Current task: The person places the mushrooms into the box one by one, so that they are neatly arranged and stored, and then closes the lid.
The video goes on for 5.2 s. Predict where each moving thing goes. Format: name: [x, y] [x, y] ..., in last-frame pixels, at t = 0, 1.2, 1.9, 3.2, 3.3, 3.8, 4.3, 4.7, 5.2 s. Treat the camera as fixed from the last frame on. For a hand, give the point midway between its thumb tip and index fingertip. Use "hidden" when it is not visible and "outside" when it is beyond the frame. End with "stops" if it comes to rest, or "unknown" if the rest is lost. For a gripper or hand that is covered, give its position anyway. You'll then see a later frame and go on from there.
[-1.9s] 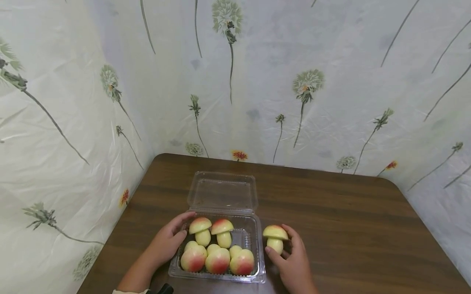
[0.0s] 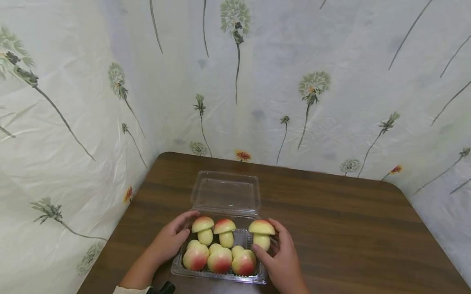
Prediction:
yellow toy mushroom with red-tipped cap: [261, 233] [252, 223] [249, 220] [248, 225] stops
right hand: [269, 228] [259, 220] [256, 216] [254, 221] [254, 221] stops

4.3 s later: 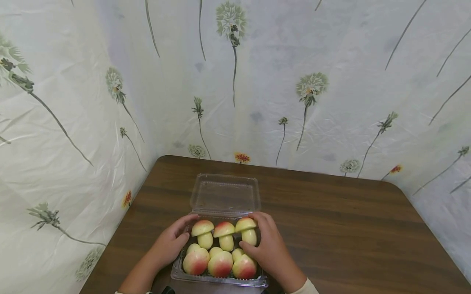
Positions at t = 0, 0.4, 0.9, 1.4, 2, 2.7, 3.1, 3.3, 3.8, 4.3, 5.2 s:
clear plastic box's hinged lid: [226, 194] [226, 194] [226, 194] [226, 194] [226, 194] [226, 194] [226, 194] [226, 194] [226, 194] [227, 188] [225, 209]
right hand: [252, 227] [252, 226] [252, 227] [253, 226] [255, 224] [283, 208] [283, 206] [280, 207] [276, 198] [275, 191] [275, 205]

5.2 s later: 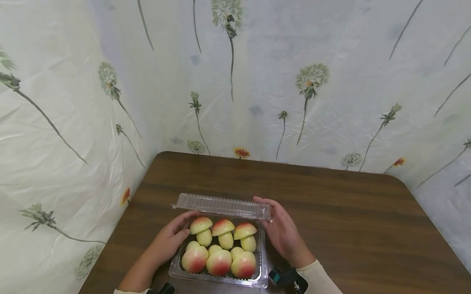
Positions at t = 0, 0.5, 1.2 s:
clear plastic box's hinged lid: [223, 207] [220, 239] [220, 244]
left hand: [205, 218] [196, 217] [187, 262]
right hand: [274, 202] [269, 223] [267, 247]

